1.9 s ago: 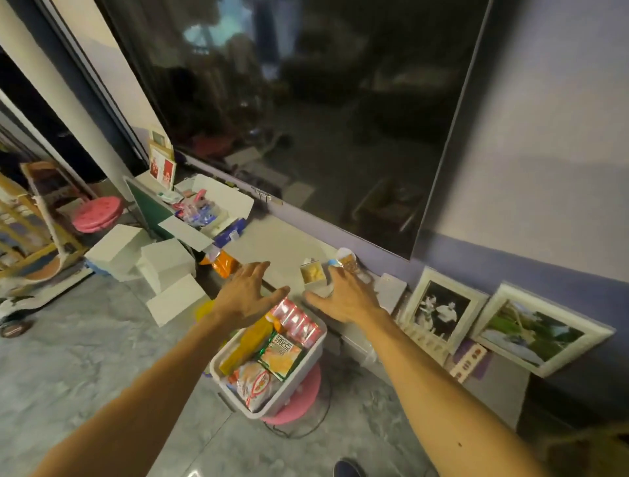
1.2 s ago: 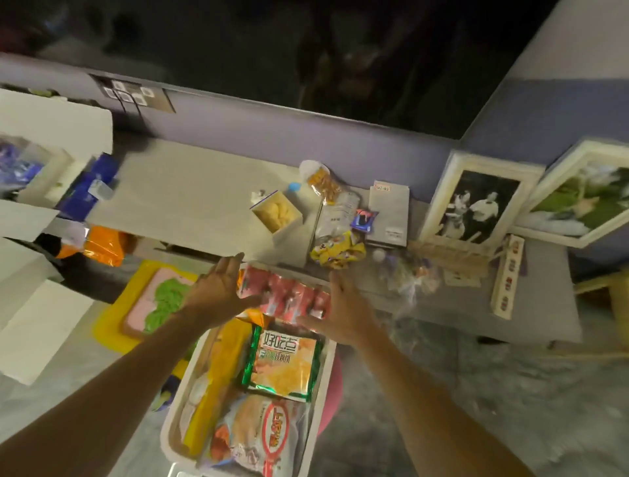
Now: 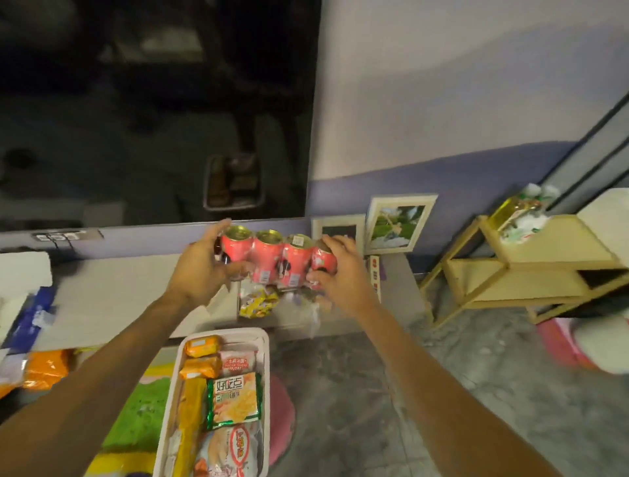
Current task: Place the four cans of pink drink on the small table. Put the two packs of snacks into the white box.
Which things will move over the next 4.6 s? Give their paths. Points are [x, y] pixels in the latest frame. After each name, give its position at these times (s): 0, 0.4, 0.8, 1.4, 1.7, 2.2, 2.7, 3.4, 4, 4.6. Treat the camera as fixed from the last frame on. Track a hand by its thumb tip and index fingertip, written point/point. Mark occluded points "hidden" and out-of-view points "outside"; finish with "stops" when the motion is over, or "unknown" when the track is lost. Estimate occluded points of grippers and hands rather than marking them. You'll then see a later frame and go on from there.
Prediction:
four-pack of pink drink cans: [278, 258] [538, 186] outside outside outside [606, 187] [555, 215] [566, 215] [602, 212] [602, 212]
left hand: [254, 269]/[234, 224] [502, 188]/[490, 125] outside outside outside [593, 189]/[580, 174] [539, 222]/[535, 208] [557, 215]/[545, 202] outside outside
right hand: [310, 275]/[323, 239] [582, 218]/[612, 170] outside outside outside [626, 194]/[626, 175] [572, 223]/[573, 207] [575, 220]/[574, 201] outside outside

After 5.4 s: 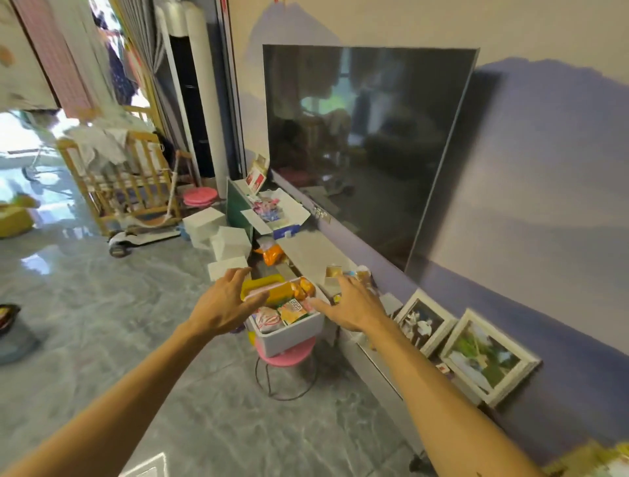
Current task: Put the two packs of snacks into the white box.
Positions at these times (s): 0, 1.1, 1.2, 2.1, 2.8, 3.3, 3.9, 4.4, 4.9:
white puffy snack bag with red logo: [266, 320] [266, 320] [266, 320] [272, 294] [300, 221] [414, 264] outside outside outside
green-edged cracker pack: [292, 312] [292, 312] [292, 312] [292, 292] [331, 218] [477, 286] outside hidden outside
left hand: [272, 288]/[251, 267] [278, 308]/[268, 299] [277, 316]/[268, 301] [280, 302]/[267, 290] [299, 228]/[306, 211] [411, 277]/[440, 249] outside outside outside
right hand: [310, 299]/[336, 275] [284, 305]/[304, 297] [283, 311]/[304, 301] [293, 293]/[299, 284] [340, 220]/[349, 214] [499, 295]/[522, 294] outside unknown

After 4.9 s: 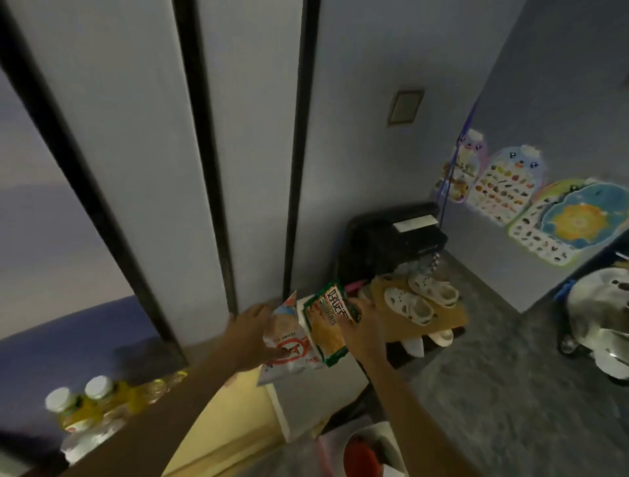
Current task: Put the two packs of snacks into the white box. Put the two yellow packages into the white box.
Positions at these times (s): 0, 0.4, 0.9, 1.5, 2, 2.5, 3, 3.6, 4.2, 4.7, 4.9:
green-edged cracker pack: [327, 324] [309, 318] [306, 322] [315, 328] stops
left hand: [293, 351]/[280, 308] [295, 349]/[280, 317] [292, 354]/[278, 324] [242, 324]/[208, 296] outside unknown
right hand: [338, 312]/[346, 301] [310, 320]/[314, 311] [308, 324]/[314, 317] [263, 304]/[273, 277] [15, 385]/[74, 285] unknown

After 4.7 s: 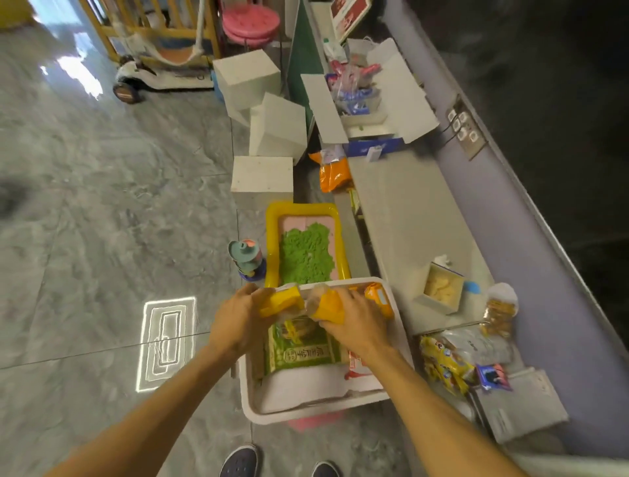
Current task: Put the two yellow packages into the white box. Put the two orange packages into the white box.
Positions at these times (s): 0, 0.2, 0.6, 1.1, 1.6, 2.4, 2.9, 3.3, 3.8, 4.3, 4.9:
yellow package: [280, 301] [293, 278] [492, 389] hidden hidden hidden hidden hidden hidden hidden hidden
yellow package: [327, 306] [362, 286] outside hidden hidden hidden hidden hidden hidden hidden hidden
left hand: [290, 315]/[280, 292] [301, 300]/[290, 262] unknown
right hand: [315, 320]/[330, 289] [336, 301]/[363, 268] [552, 383]/outside unknown

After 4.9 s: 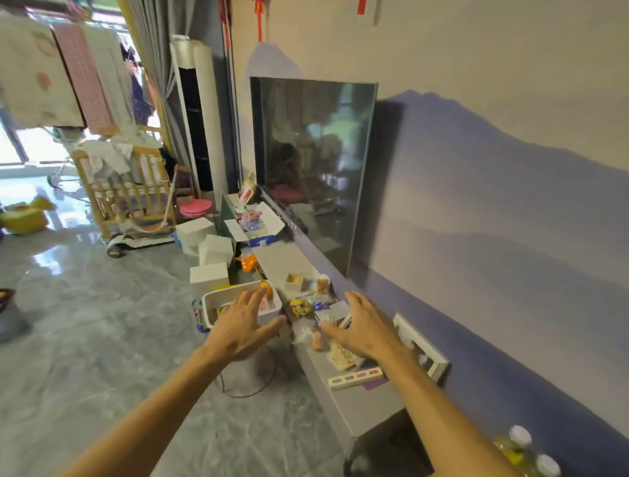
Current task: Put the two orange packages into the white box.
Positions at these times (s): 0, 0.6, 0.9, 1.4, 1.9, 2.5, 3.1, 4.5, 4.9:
small orange package: [245, 298] [245, 298] [245, 298] [245, 298] [245, 294] [235, 246] [243, 186] outside outside
small orange package: [265, 290] [265, 290] [265, 290] [265, 290] [266, 292] [258, 243] [267, 186] outside outside
left hand: [287, 312]/[269, 286] [245, 263]/[227, 257] [243, 245]/[229, 247] [240, 258]/[230, 263] [255, 294]/[243, 294] [239, 250]/[233, 244] [247, 192]/[244, 182] outside outside
right hand: [321, 320]/[348, 286] [256, 266]/[273, 255] [252, 254]/[265, 244] [248, 268]/[262, 261] [264, 305]/[272, 290] [254, 247]/[263, 238] [263, 191]/[273, 189] outside outside

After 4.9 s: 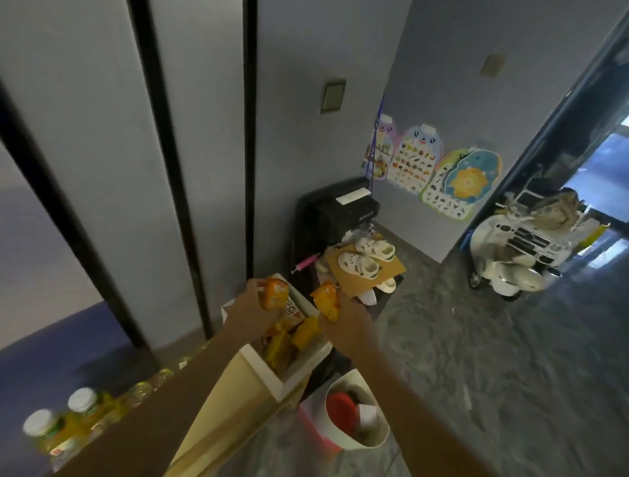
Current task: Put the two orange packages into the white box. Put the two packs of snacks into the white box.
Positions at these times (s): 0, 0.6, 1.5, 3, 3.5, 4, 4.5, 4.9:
small orange package: [274, 294] [272, 325] [282, 323] hidden hidden hidden hidden hidden
small orange package: [326, 301] [286, 314] [302, 309] hidden hidden hidden hidden hidden
left hand: [283, 308]/[268, 284] [269, 338]/[264, 317] [229, 246]/[182, 216] unknown
right hand: [321, 311]/[334, 294] [282, 325]/[286, 306] [273, 241]/[293, 202] unknown

